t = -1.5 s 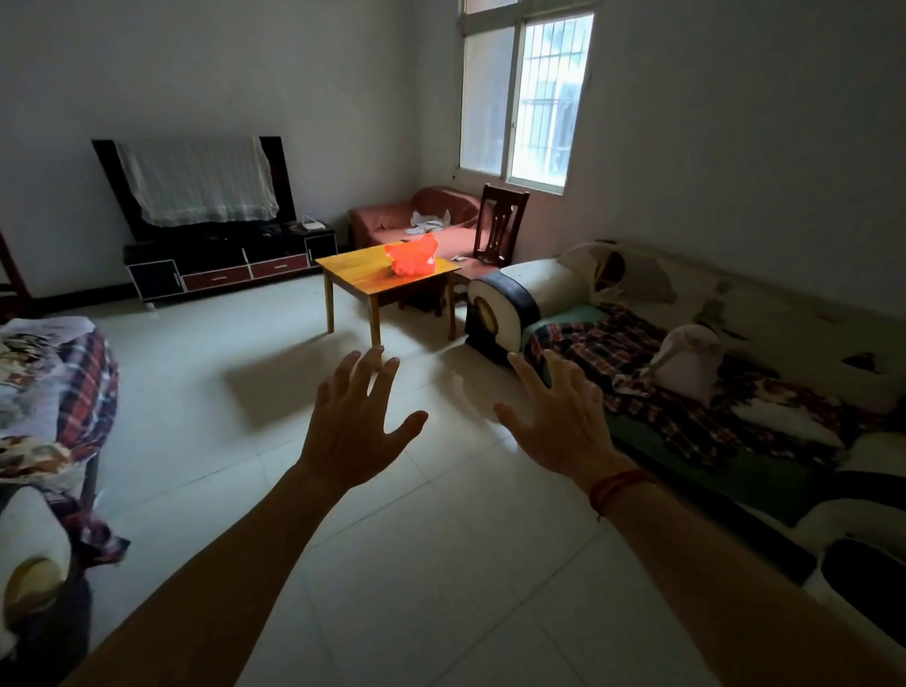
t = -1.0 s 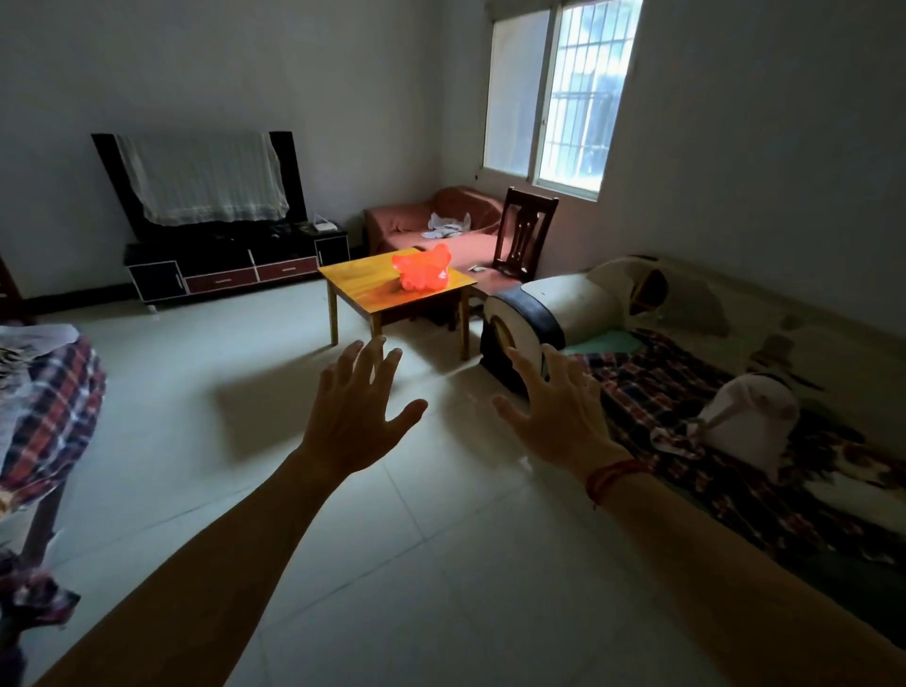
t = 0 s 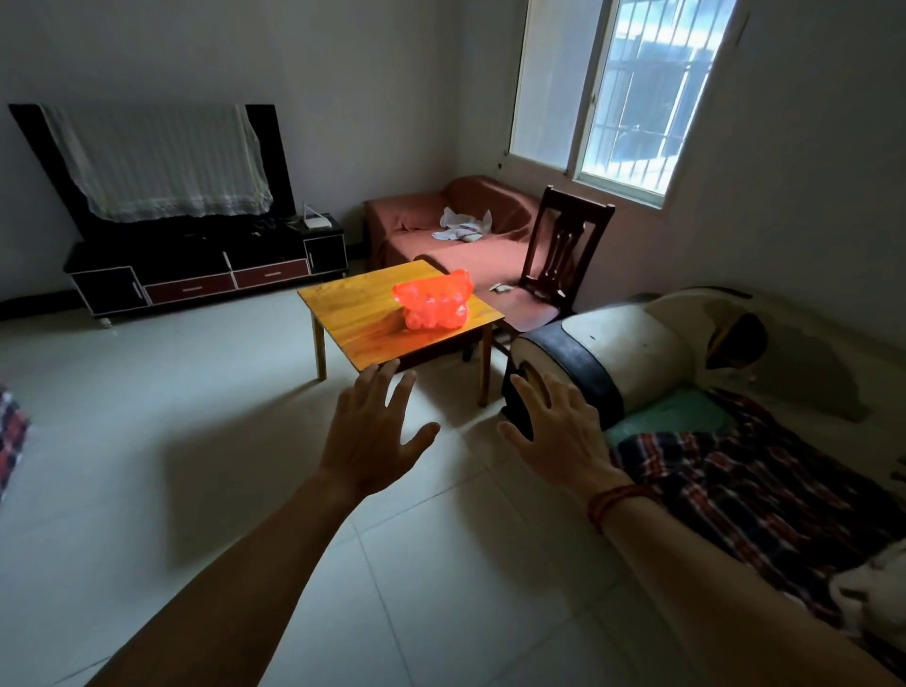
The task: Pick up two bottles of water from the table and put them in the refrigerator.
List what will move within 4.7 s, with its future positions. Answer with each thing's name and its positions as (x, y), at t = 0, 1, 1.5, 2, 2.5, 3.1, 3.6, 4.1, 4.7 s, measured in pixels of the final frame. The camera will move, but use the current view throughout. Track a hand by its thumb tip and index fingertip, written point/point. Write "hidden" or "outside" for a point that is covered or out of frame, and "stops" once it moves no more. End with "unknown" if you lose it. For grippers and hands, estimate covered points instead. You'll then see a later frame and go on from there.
left hand: (433, 423)/(405, 383) (439, 270)/(424, 256) (425, 249)/(415, 243) (435, 250)/(424, 246) (439, 260)/(429, 258) (443, 287)/(435, 290) (449, 298)/(444, 301) (447, 309)/(441, 317) (443, 289)/(439, 294)
right hand: (504, 423)/(518, 373) (472, 275)/(477, 252) (447, 254)/(455, 234) (448, 253)/(455, 240) (450, 262)/(455, 253) (451, 286)/(452, 289) (462, 297)/(457, 299) (450, 304)/(453, 309) (452, 290)/(456, 289)

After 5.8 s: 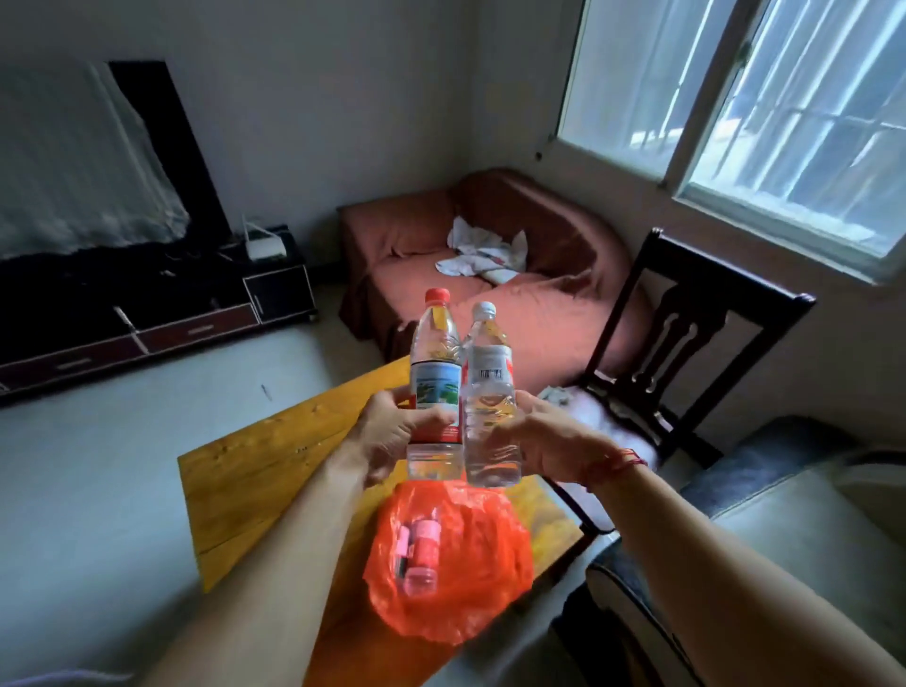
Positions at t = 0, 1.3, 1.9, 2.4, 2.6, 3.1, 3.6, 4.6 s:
red-capped water bottle: (435, 388) (389, 185) (28, 310) hidden hidden hidden hidden hidden
white-capped water bottle: (490, 397) (505, 188) (248, 263) outside hidden hidden hidden hidden
left hand: (461, 426)/(449, 401) (439, 235)/(409, 161) (103, 372)/(40, 285) unknown
right hand: (481, 443)/(464, 418) (482, 239)/(488, 168) (213, 346)/(216, 253) unknown

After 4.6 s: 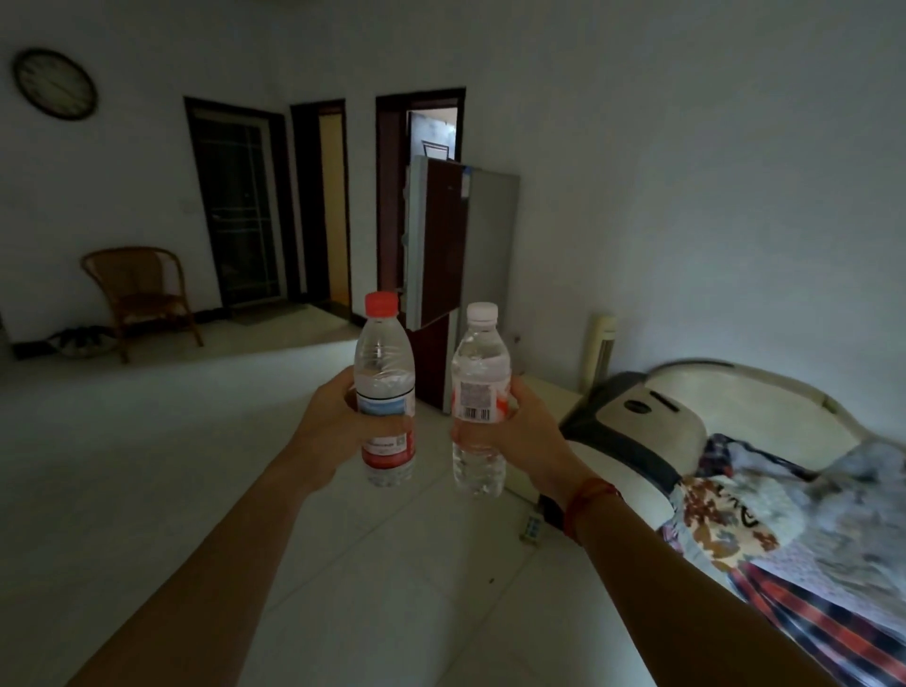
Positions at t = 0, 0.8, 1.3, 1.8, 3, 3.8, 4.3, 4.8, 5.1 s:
red-capped water bottle: (385, 391) (344, 310) (335, 282) (337, 255) (330, 237) (361, 233) (390, 236) (420, 242) (430, 248)
white-capped water bottle: (480, 401) (407, 318) (384, 290) (375, 263) (356, 243) (379, 239) (403, 242) (424, 250) (427, 256)
left hand: (407, 425)/(398, 373) (357, 326)/(349, 296) (344, 291)/(339, 270) (345, 261)/(338, 243) (333, 239)/(331, 229) (361, 236)/(363, 230) (388, 240)/(393, 234) (416, 246)/(424, 241) (424, 251)/(433, 248)
right hand: (452, 434)/(473, 387) (385, 331)/(400, 305) (367, 294)/(380, 279) (363, 266)/(372, 253) (344, 242)/(354, 239) (370, 240)/(379, 235) (396, 244)/(405, 240) (415, 249)/(430, 251) (419, 256)/(432, 257)

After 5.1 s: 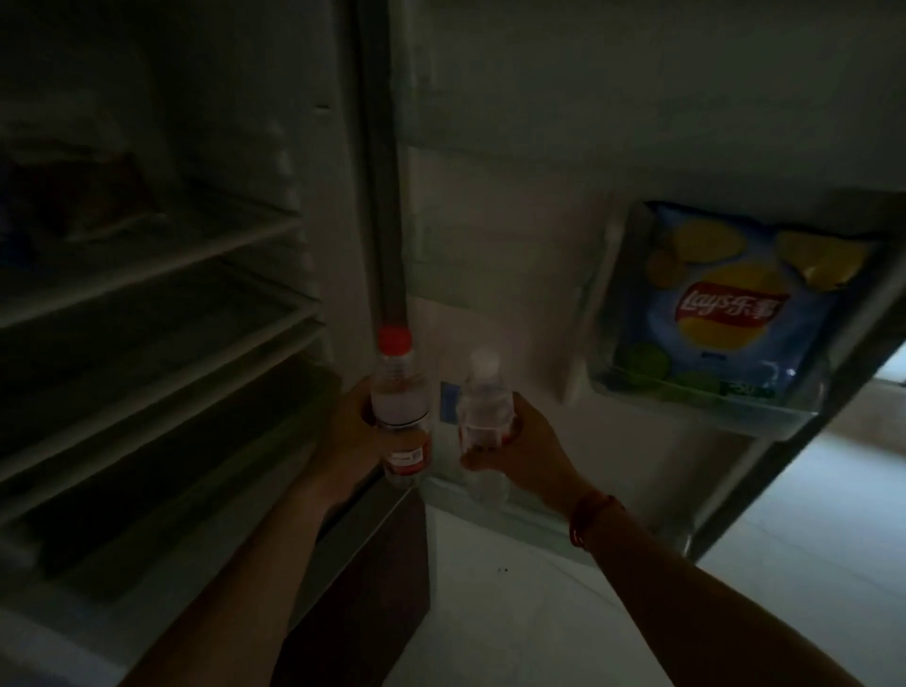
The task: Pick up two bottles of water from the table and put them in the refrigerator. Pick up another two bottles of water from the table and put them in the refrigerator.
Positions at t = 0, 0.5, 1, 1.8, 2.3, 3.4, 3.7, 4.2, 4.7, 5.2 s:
red-capped water bottle: (402, 408) (442, 400) (500, 438) (581, 462) (583, 481) stops
white-capped water bottle: (486, 425) (510, 426) (579, 465) (650, 489) (648, 504) stops
left hand: (424, 438)/(408, 394) (454, 437)/(449, 381) (514, 474)/(513, 416) (597, 494)/(594, 447) (598, 514)/(596, 465) (612, 508)/(592, 449) (610, 486)/(578, 424) (610, 506)/(573, 434) (619, 523)/(580, 442) (627, 633)/(593, 501)
right hand: (458, 465)/(480, 410) (474, 461)/(508, 417) (545, 494)/(578, 450) (618, 506)/(654, 467) (615, 526)/(649, 495) (628, 509)/(666, 468) (650, 499)/(704, 458) (659, 527)/(717, 469) (688, 552)/(755, 489) outside/(866, 635)

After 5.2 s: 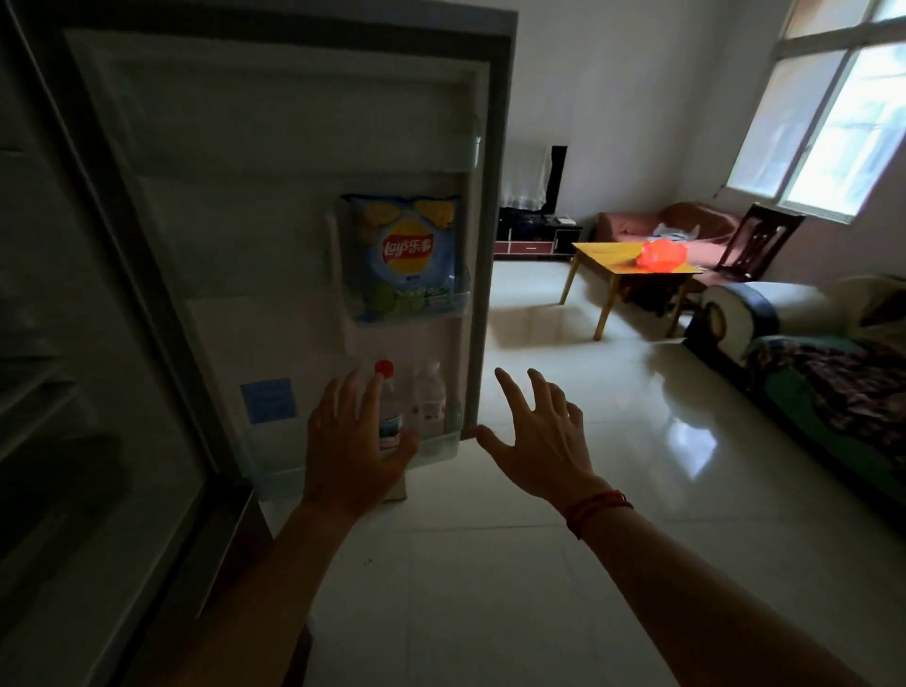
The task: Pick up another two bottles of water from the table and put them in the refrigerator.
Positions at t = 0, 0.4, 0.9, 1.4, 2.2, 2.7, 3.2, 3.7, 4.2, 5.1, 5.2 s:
left hand: (414, 425)/(376, 377) (599, 402)/(556, 347) (731, 393)/(697, 327) (738, 340)/(714, 288) (685, 271)/(670, 253) (699, 247)/(687, 235) (693, 231)/(682, 223) (687, 217)/(678, 210) (689, 211)/(682, 204) (672, 211)/(665, 207) (671, 210)/(664, 208)
right hand: (477, 424)/(503, 370) (660, 420)/(699, 363) (820, 409)/(867, 361) (793, 345)/(835, 304) (719, 271)/(739, 250) (729, 248)/(745, 234) (715, 236)/(727, 225) (708, 213)/(716, 210) (706, 211)/(715, 203) (685, 213)/(691, 208) (683, 215)/(688, 210)

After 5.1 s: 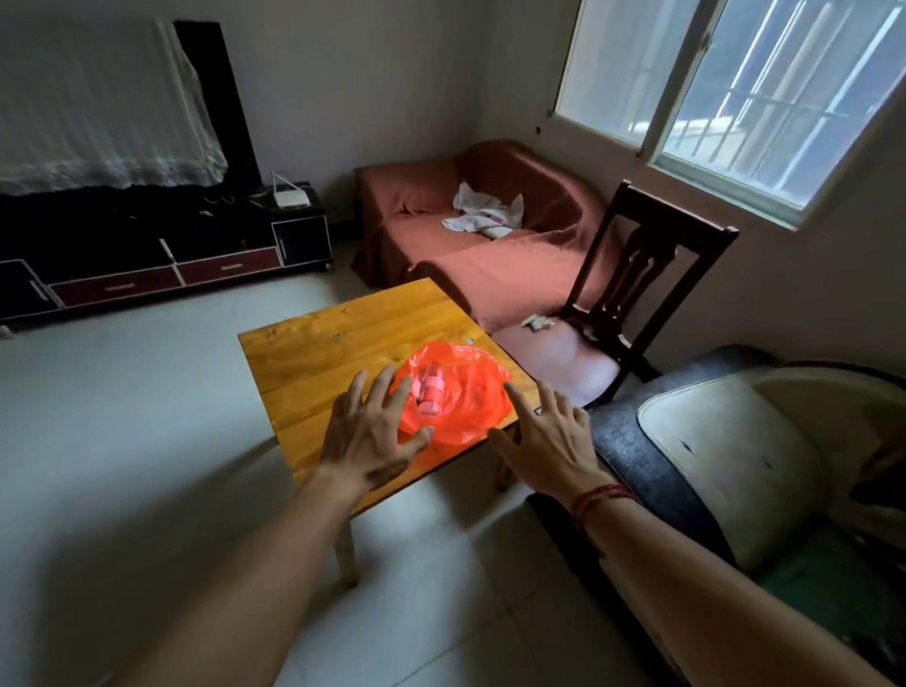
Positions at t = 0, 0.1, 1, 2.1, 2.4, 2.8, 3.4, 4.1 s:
red-capped water bottle: (432, 391) (432, 391) (432, 391) (429, 403) (428, 413) (442, 407) (451, 395) (457, 393)
red plastic bag: (453, 392) (453, 392) (453, 392) (440, 383) (438, 389) (439, 390) (441, 380) (437, 352)
left hand: (430, 429)/(405, 379) (430, 408)/(408, 364) (442, 356)/(425, 334) (412, 382)/(412, 389) (418, 381)/(411, 383) (429, 385)/(407, 383) (427, 368)/(420, 376) (446, 361)/(434, 367)
right hand: (489, 429)/(509, 379) (484, 414)/(501, 368) (463, 360)/(469, 334) (445, 392)/(441, 392) (431, 392)/(433, 402) (432, 391)/(431, 393) (440, 363)/(444, 381) (441, 359)/(444, 375)

